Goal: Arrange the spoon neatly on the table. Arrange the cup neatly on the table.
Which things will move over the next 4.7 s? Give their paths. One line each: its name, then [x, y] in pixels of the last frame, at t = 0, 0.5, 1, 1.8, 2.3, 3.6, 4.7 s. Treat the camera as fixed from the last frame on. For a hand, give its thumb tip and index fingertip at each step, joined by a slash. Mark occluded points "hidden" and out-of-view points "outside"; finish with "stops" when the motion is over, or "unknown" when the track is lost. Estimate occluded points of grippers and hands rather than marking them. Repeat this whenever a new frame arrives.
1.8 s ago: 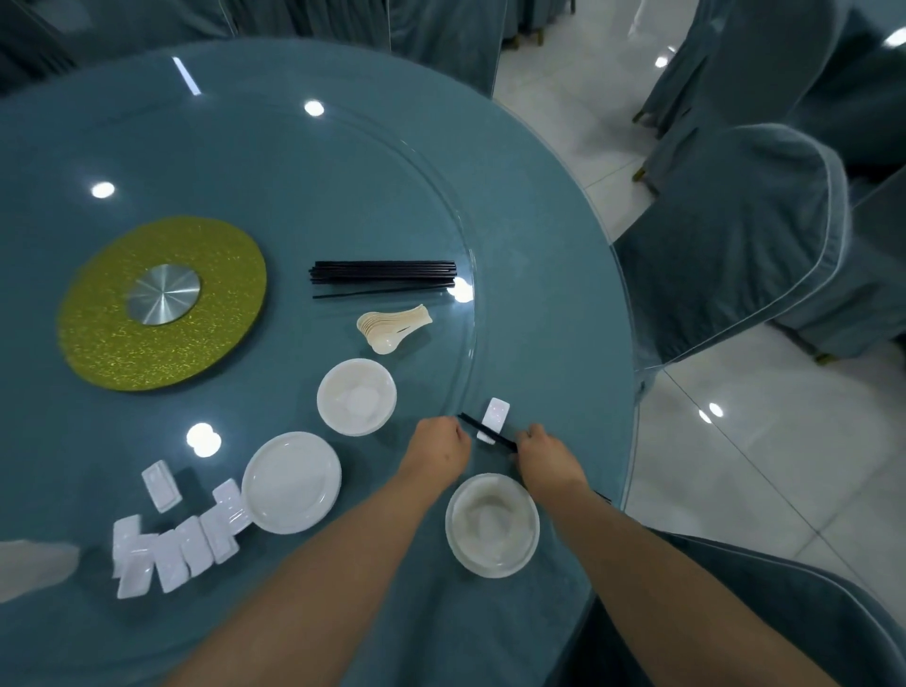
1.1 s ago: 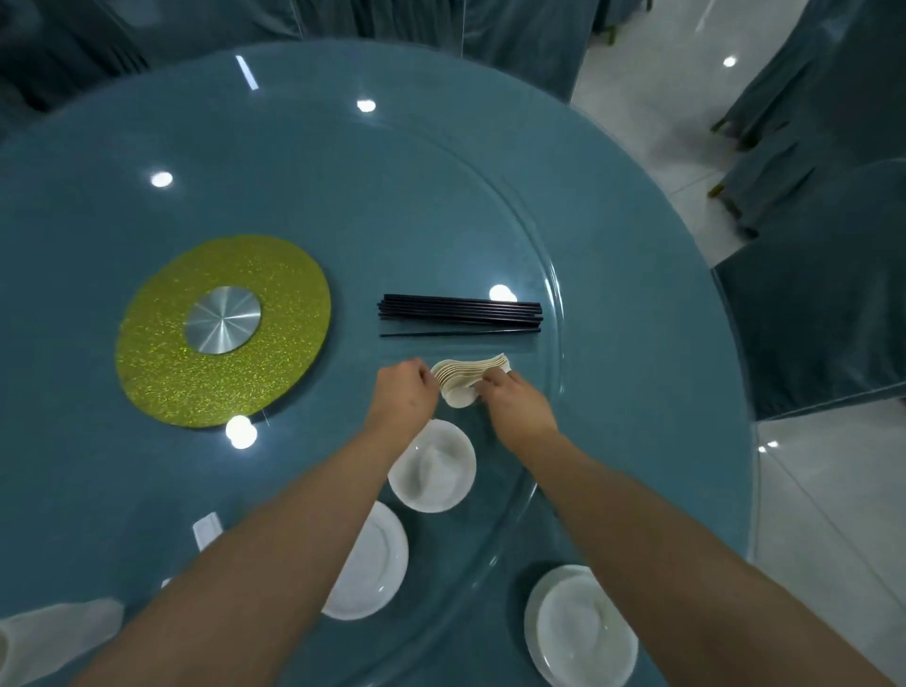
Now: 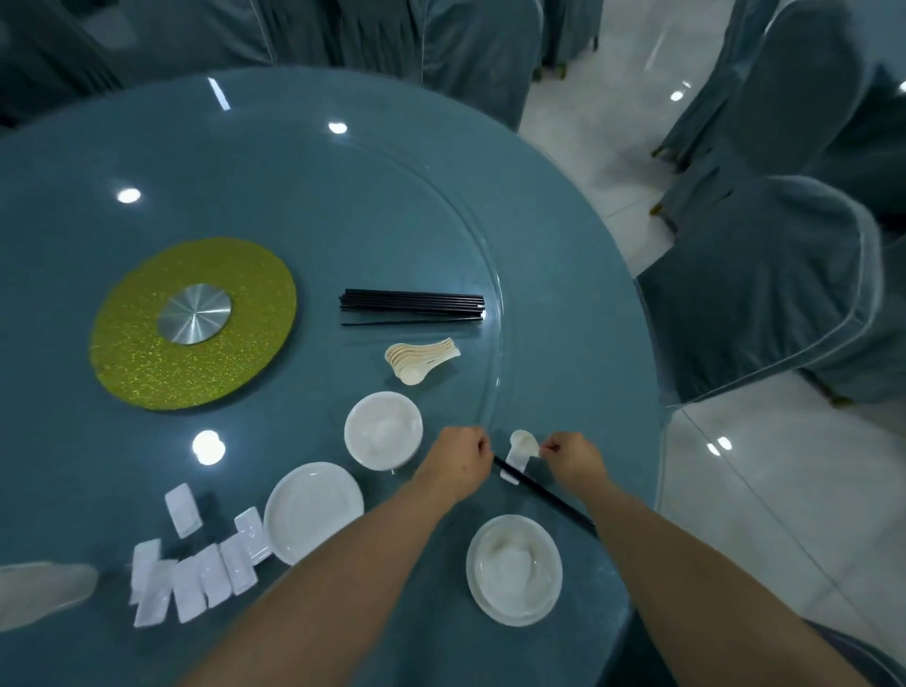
small white cup: hidden outside outside outside outside [39, 621] [440, 647]
left hand: [478, 444]/[481, 460] [442, 481]/[448, 495] [323, 561]/[334, 572] [21, 666]/outside [11, 596]/outside [39, 658]/[13, 593] [415, 676]/[423, 655]
right hand: [549, 452]/[543, 459] [554, 448]/[554, 457] [462, 480]/[464, 501] [231, 570]/[227, 603] [130, 584]/[123, 618] [118, 634]/[131, 660] [469, 673]/[457, 658]

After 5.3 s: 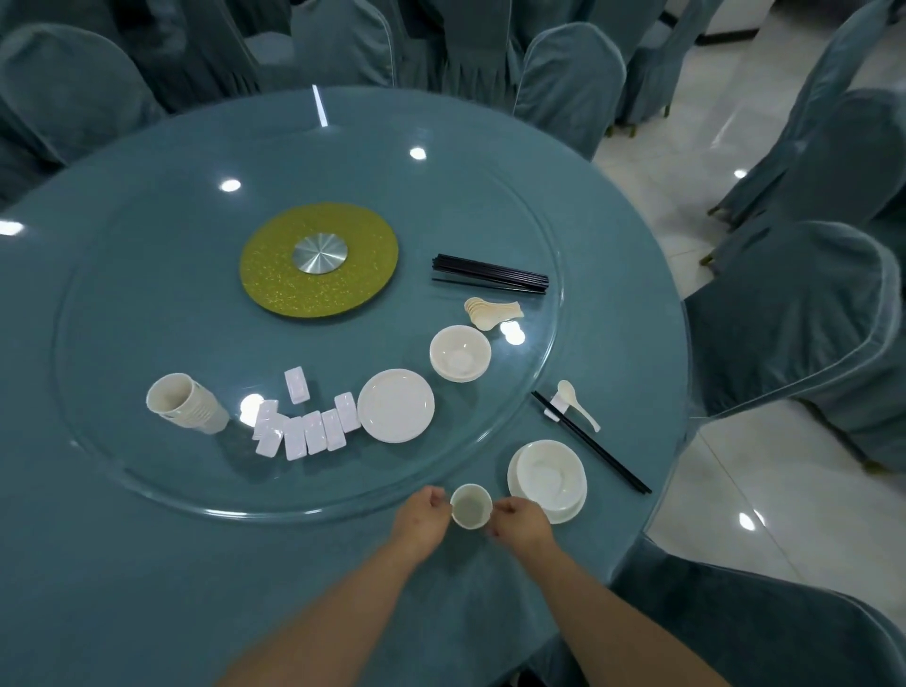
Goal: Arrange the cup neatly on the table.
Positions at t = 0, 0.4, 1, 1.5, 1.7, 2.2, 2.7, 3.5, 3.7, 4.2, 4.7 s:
small white plate: [396, 405] [396, 405] [396, 405] [396, 405] [396, 405] [396, 404] [395, 403] [308, 485] [235, 549] [147, 614] [136, 612]
left hand: [447, 507]/[449, 501] [381, 480]/[383, 490] [308, 464]/[302, 467] [289, 432]/[290, 434] [320, 421]/[320, 424] [358, 423]/[361, 435] [356, 419]/[365, 428] [258, 517]/[261, 514] [184, 597]/[180, 596] [90, 676]/[97, 678] [176, 531]/[188, 543]
right hand: [494, 527]/[486, 529] [495, 475]/[483, 487] [411, 451]/[404, 466] [406, 416]/[401, 417] [426, 404]/[423, 410] [429, 406]/[433, 408] [434, 411]/[430, 416] [338, 472]/[343, 477] [271, 522]/[279, 535] [253, 555]/[258, 580] [323, 450]/[322, 475]

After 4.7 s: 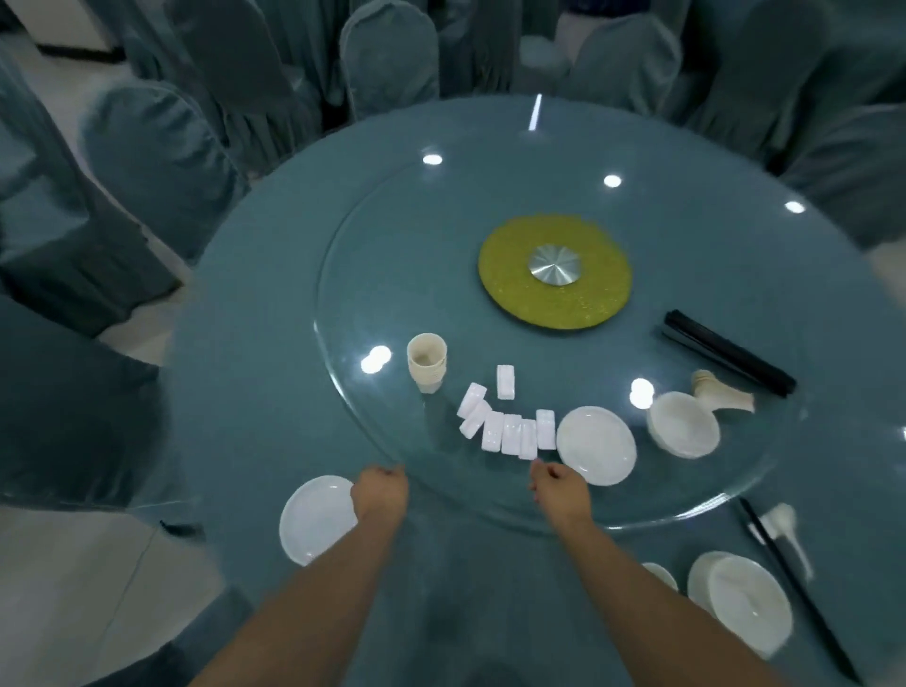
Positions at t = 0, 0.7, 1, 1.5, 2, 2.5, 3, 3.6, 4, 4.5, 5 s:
small white bowl: [684, 425] [684, 425] [683, 424] [684, 422] [668, 422] [420, 482] [324, 509] [326, 513] hidden hidden hidden
left hand: [393, 470]/[391, 484] [647, 415]/[646, 421] [657, 411]/[655, 421] [655, 406]/[645, 416] [632, 411]/[631, 413] [386, 493]/[385, 494] [291, 531]/[289, 530] [305, 485]/[286, 489] [399, 345]/[401, 358] [404, 352]/[408, 351] [403, 356]/[405, 349]
right hand: [536, 463]/[531, 487] [718, 446]/[715, 455] [715, 447]/[710, 449] [718, 442]/[714, 443] [707, 432]/[710, 434] [510, 473]/[512, 496] [470, 497]/[469, 516] [467, 456]/[464, 469] [451, 359]/[447, 362] [444, 357]/[440, 353] [444, 356]/[438, 350]

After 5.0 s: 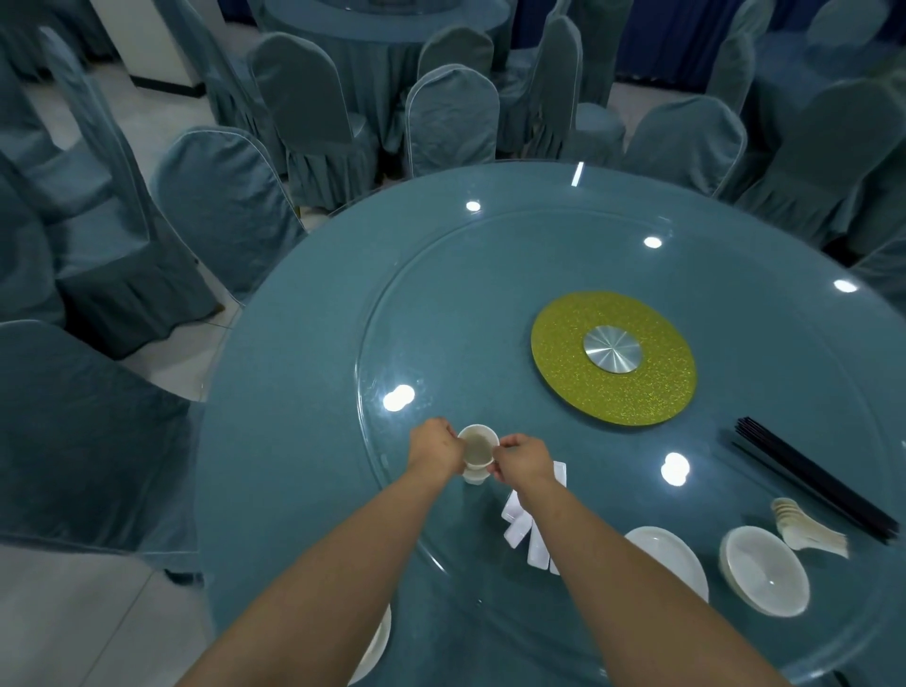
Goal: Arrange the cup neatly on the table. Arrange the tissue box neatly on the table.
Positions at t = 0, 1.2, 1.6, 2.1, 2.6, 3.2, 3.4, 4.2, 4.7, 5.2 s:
small white cup: [477, 446] [295, 498] [298, 522] stops
white rectangular chopstick rest: [520, 528] [520, 528] [520, 528] [520, 528] [520, 528] [518, 526] [515, 549] [440, 656] [450, 667] [450, 667]
left hand: [454, 450]/[457, 444] [268, 510]/[267, 506] [271, 534]/[273, 537] [343, 502]/[345, 511] [497, 534]/[493, 542] [508, 536]/[510, 542] [511, 573]/[511, 577] outside outside [450, 654]/[459, 664]
right hand: [499, 455]/[493, 447] [365, 510]/[370, 532] [388, 511]/[392, 531] [456, 507]/[455, 526] [583, 567]/[574, 582] [569, 568]/[564, 582] [533, 579]/[530, 592] [470, 669]/[457, 675] [487, 657]/[484, 667] [553, 675]/[578, 628]

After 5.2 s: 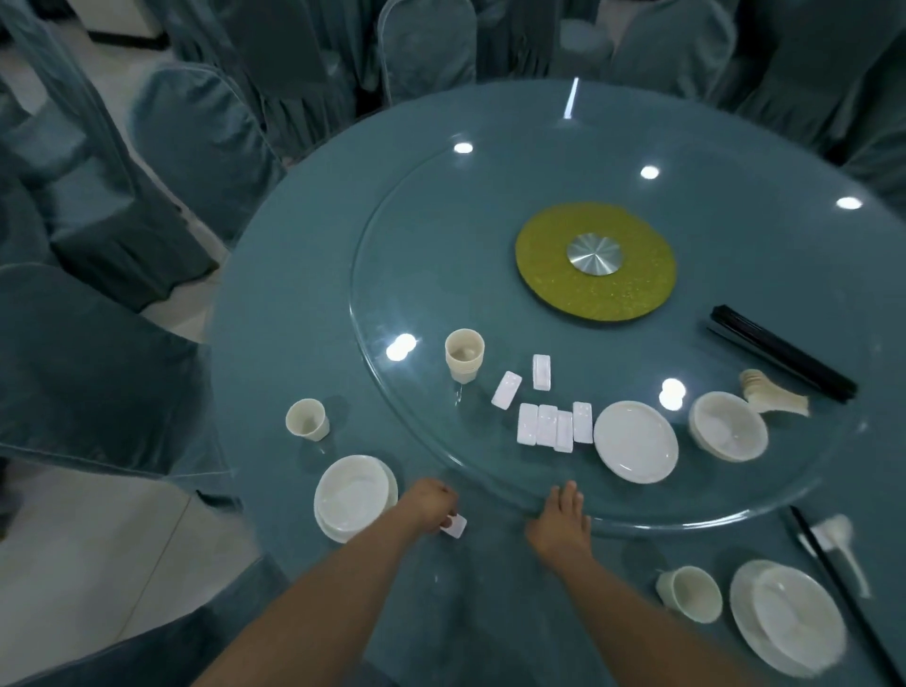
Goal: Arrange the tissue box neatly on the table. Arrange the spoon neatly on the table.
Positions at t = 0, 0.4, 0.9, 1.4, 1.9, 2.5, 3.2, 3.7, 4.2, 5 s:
white soup spoon: hidden hidden hidden hidden [654, 425] [654, 425] [654, 425] [574, 344] [547, 336] [441, 498]
left hand: [449, 505]/[457, 510] [449, 502]/[456, 506] [447, 496]/[454, 501] [470, 493]/[475, 495] [495, 478]/[503, 489] [510, 473]/[515, 485] [512, 458]/[516, 473] [509, 447]/[510, 461] [501, 443]/[499, 455] [455, 497]/[454, 510]
right hand: [540, 518]/[562, 484] [522, 512]/[544, 480] [493, 496]/[490, 465] [528, 506]/[524, 475] [558, 497]/[552, 478] [574, 493]/[564, 493] [548, 498]/[550, 474] [556, 440]/[553, 448] [544, 440]/[545, 435] [456, 510]/[479, 526]

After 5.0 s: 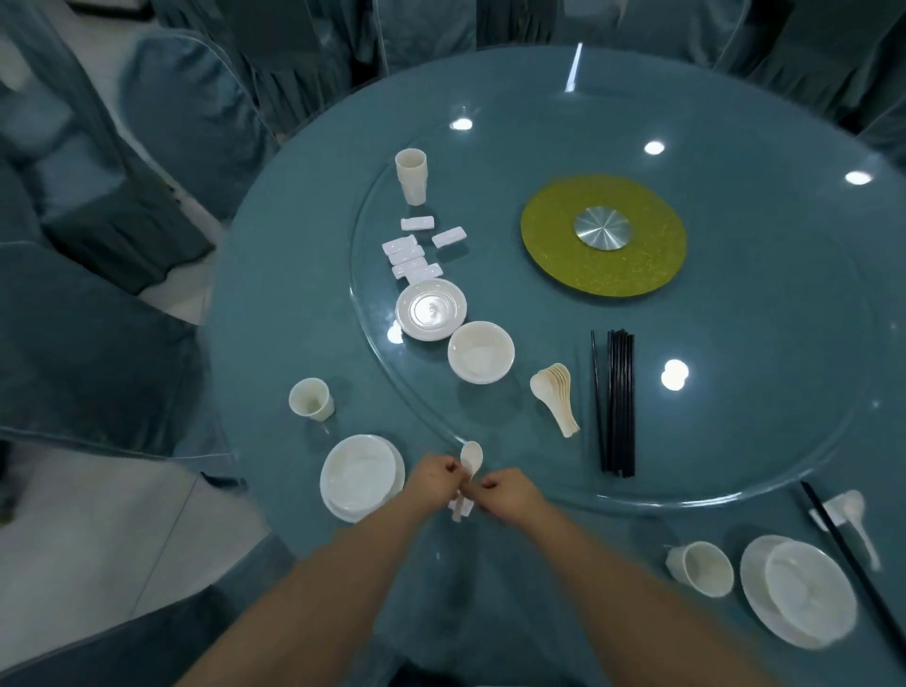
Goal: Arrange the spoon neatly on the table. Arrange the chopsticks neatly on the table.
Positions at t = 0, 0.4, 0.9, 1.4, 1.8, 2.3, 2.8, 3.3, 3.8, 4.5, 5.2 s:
white soup spoon: [467, 470] [443, 541] [448, 536] hidden hidden hidden hidden hidden hidden [436, 543] [436, 543]
pair of black chopsticks: hidden hidden hidden hidden hidden [606, 392] [610, 391] [614, 402] [606, 444] [443, 493] [420, 517]
left hand: [464, 476]/[463, 488] [441, 509]/[435, 525] [453, 514]/[439, 528] [504, 466]/[494, 486] [599, 430]/[588, 443] [609, 435]/[593, 437] [622, 439]/[609, 437] [613, 443]/[608, 445] [585, 487]/[574, 493] [424, 524]/[417, 541] [400, 549]/[397, 554]
right hand: [465, 489]/[489, 504] [507, 527]/[524, 552] [526, 535]/[537, 564] [577, 490]/[583, 513] [629, 454]/[635, 482] [624, 443]/[631, 454] [635, 451]/[646, 450] [642, 451]/[650, 462] [598, 442]/[604, 465] [432, 496]/[444, 522] [485, 483]/[498, 509]

